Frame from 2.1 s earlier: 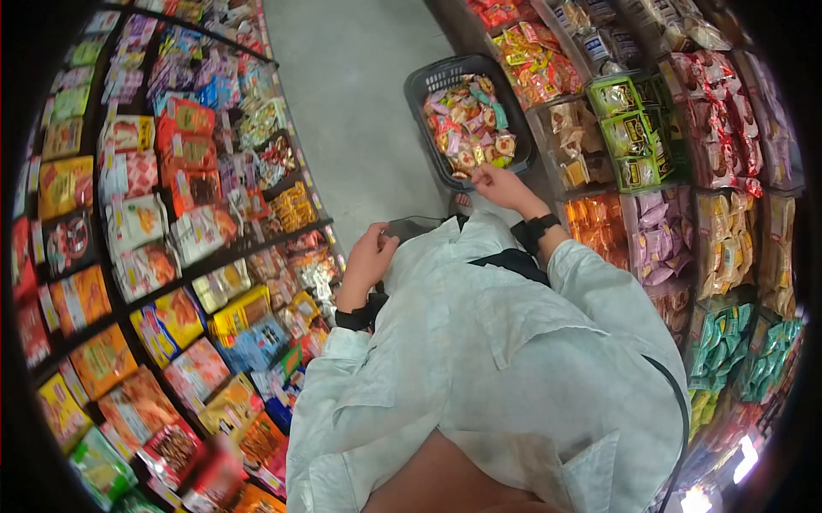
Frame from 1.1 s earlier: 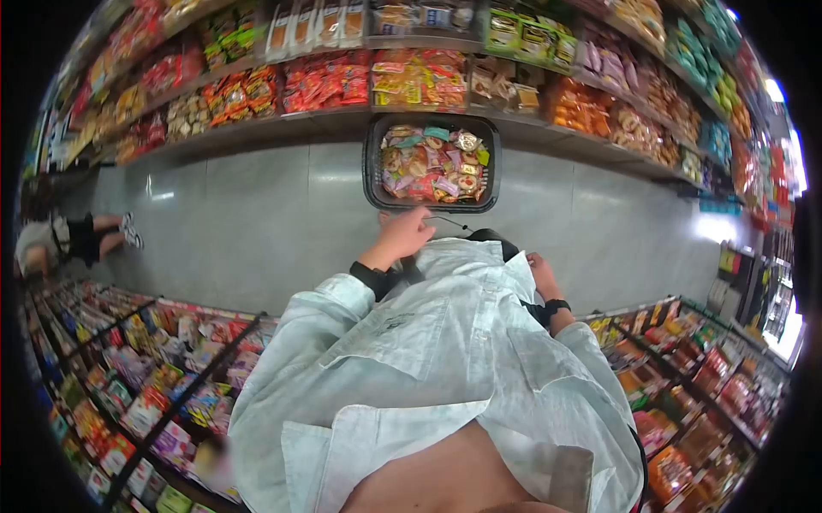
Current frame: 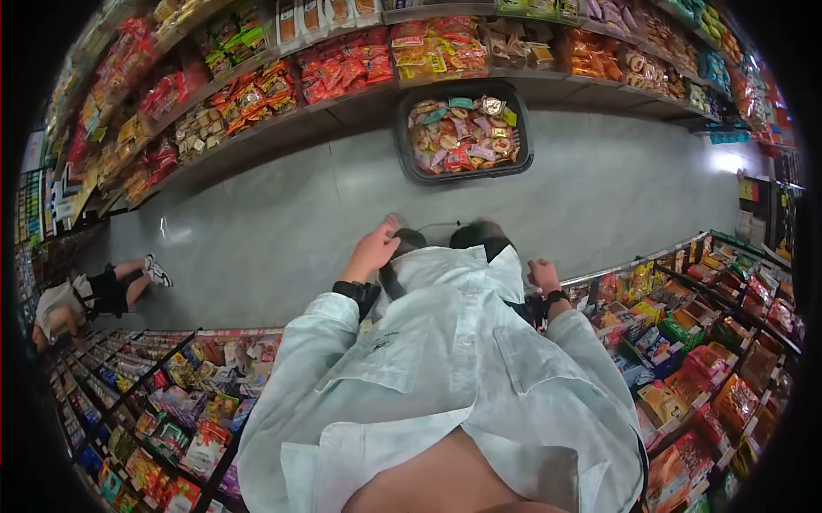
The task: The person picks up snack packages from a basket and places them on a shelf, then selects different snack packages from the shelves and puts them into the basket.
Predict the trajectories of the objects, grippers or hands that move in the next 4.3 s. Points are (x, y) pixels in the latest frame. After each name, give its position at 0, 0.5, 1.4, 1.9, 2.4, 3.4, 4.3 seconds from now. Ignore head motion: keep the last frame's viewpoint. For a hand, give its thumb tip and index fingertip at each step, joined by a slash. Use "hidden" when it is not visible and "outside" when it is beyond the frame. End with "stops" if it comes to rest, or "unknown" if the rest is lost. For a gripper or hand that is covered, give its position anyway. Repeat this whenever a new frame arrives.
left hand: (399, 242)/(393, 234) (369, 216)/(363, 222) (398, 193)/(374, 185) (395, 193)/(373, 186) (397, 195)/(374, 187) stops
right hand: (529, 261)/(530, 268) (516, 197)/(518, 202) (420, 121)/(426, 110) (422, 127)/(430, 120) (421, 137)/(424, 131) (413, 141)/(418, 137) (412, 151)/(422, 146)

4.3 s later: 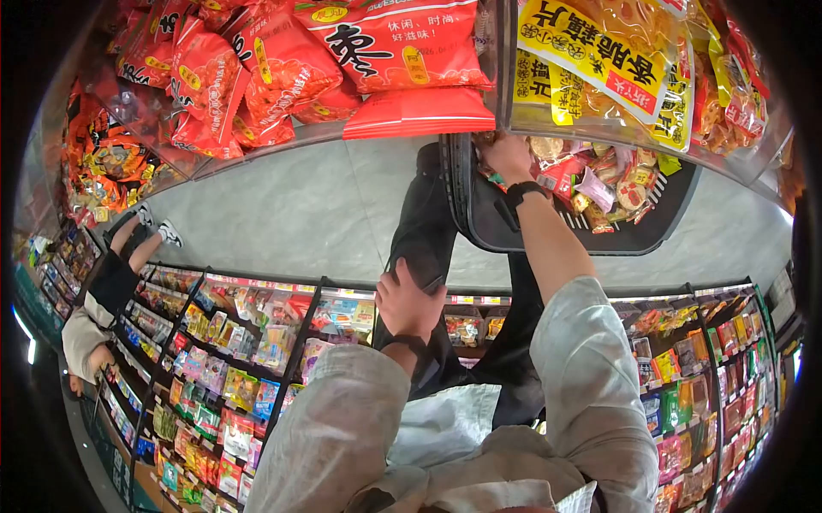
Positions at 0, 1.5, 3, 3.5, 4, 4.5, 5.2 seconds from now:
gold cracker packet: hidden hidden outside outside outside (713, 478) hidden
gold cracker packet: hidden hidden outside outside outside (677, 495) hidden
pink-purple snack packet: hidden hidden outside outside outside (703, 479) hidden
left hand: (438, 288)/(400, 260) (441, 285)/(400, 257) (439, 331)/(421, 287) outside outside (720, 483)/(722, 470) unknown
right hand: (476, 142)/(496, 127) (433, 137)/(443, 119) outside outside outside (681, 497)/(688, 484) unknown

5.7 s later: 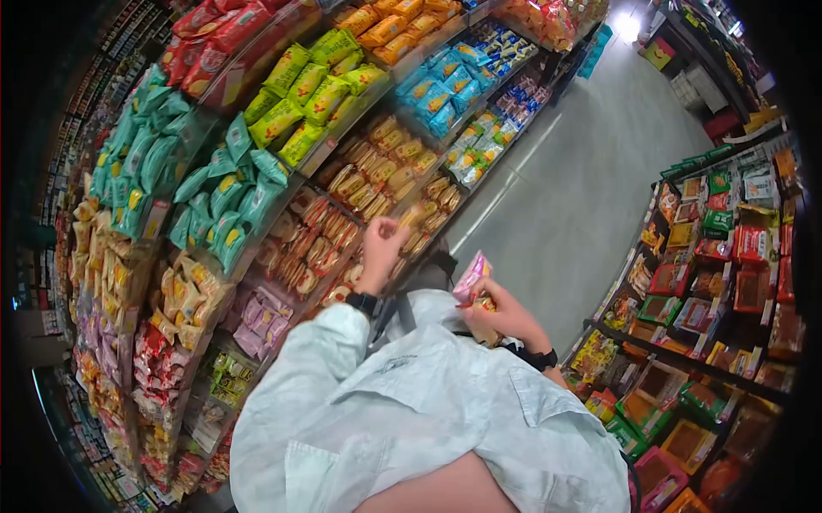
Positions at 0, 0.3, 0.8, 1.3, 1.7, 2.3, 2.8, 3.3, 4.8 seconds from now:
gold cracker packet: (410, 219) (416, 145) hidden hidden hidden hidden hidden hidden hidden
gold cracker packet: (484, 327) (516, 245) (531, 148) (507, 148) (429, 152) (418, 155) (411, 156) stops
pink-purple snack packet: (471, 277) (507, 188) (514, 102) (482, 108) (499, 95) (492, 116) (447, 113) (431, 133) (459, 143)
teal snack packet: hidden hidden hidden hidden (525, 133) (513, 160) (487, 155) hidden (498, 182)
left hand: (405, 229)/(396, 227) (413, 152)/(411, 150) (444, 145)/(440, 141) (516, 149)/(492, 148) (433, 160)/(417, 153) (413, 157)/(414, 153) (476, 151)/(464, 154) (485, 162)/(459, 166) (459, 152)/(444, 142)
right hand: (466, 311)/(473, 300) (502, 226)/(510, 220) (515, 131)/(518, 128) (495, 137)/(490, 132) (509, 116)/(507, 114) (508, 134)/(506, 134) (461, 134)/(460, 133) (446, 160)/(442, 157) (480, 176)/(477, 171)

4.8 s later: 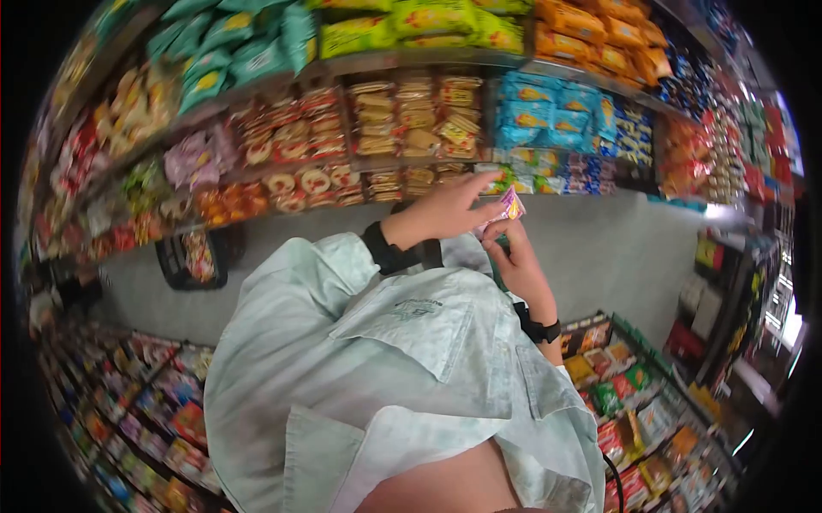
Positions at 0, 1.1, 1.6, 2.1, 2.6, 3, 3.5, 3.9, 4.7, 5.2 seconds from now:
pink-purple snack packet: (506, 208) (404, 344) (264, 364) (210, 267) (197, 160) (191, 161) (162, 175) (162, 175) hidden hidden
teal snack packet: (496, 267) (448, 351) (348, 357) (291, 260) (269, 171) (261, 180) (200, 219) (195, 275) (223, 186) (245, 43)
left hand: (497, 208)/(496, 176) (407, 343)/(394, 336) (265, 363)/(264, 354) (266, 366)/(266, 358) (199, 297)/(197, 292) (180, 257)/(177, 249) (155, 264)/(154, 244) (159, 289)/(160, 272) (181, 246)/(180, 227) (215, 71)/(214, 53)
right hand: (488, 242)/(491, 237) (415, 360)/(417, 357) (290, 368)/(287, 366) (227, 273)/(223, 267) (206, 173)/(204, 166) (202, 174)/(202, 151) (158, 227)/(154, 213) (165, 285)/(166, 277) (304, 360)/(312, 349) (364, 341)/(374, 331)

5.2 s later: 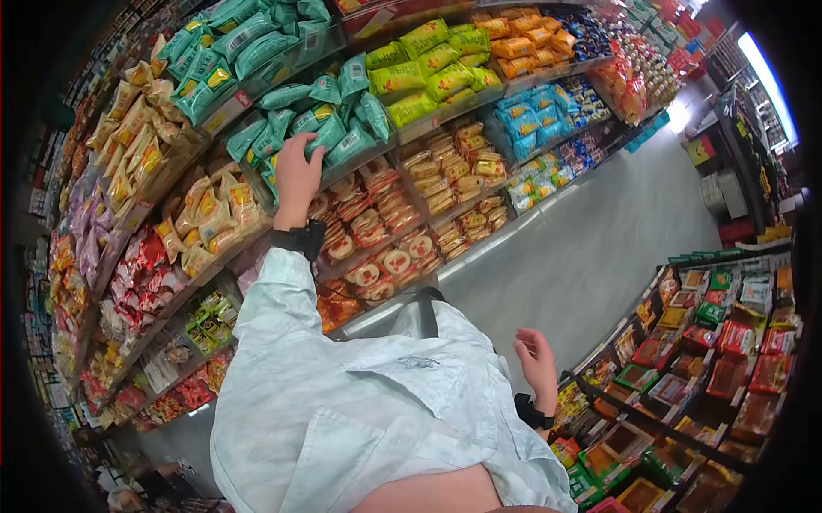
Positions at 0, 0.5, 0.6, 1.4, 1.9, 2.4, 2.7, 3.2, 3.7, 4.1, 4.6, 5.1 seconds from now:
teal snack packet: (312, 144) (294, 177) (301, 180) (301, 180) hidden hidden hidden hidden hidden hidden hidden hidden
left hand: (319, 148)/(312, 136) (293, 172)/(282, 163) (266, 222)/(265, 218) (460, 462)/(463, 459) (394, 482)/(396, 479) (427, 496)/(429, 495) (409, 502)/(413, 501) outside outside outside outside outside
right hand: (515, 343)/(518, 332) (507, 268)/(506, 258) (507, 261)/(504, 250) (534, 337)/(532, 337) (456, 348)/(457, 347) (407, 394)/(411, 391) (343, 407)/(347, 404) (304, 396)/(298, 387) (295, 393)/(289, 380) (284, 387)/(278, 380) (296, 411)/(287, 405) (301, 409)/(285, 401)

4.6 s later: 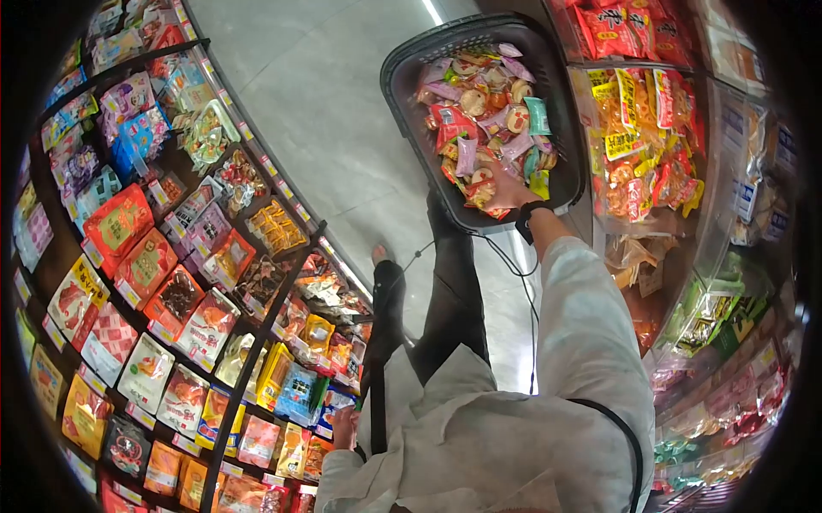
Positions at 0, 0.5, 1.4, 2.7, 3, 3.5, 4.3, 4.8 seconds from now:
stack of red-edged cracker packets: hidden (478, 183) (534, 215) (373, 472) (391, 480) (415, 481) (553, 470) (605, 438)
red-edged round cracker packet: hidden hidden hidden (393, 475) (407, 483) (432, 484) (545, 472) (611, 438)
left hand: (349, 408)/(352, 406) (352, 415)/(355, 415) (316, 360)/(322, 363) (354, 474)/(387, 451) (379, 481)/(396, 468) (408, 483)/(423, 474) (547, 478)/(554, 465) (602, 445)/(610, 431)
right hand: (485, 210)/(481, 161) (477, 199)/(483, 145) (515, 240)/(550, 198) (335, 476)/(402, 479) (366, 488)/(412, 483) (412, 490)/(431, 481) (536, 477)/(544, 471) (605, 440)/(611, 440)

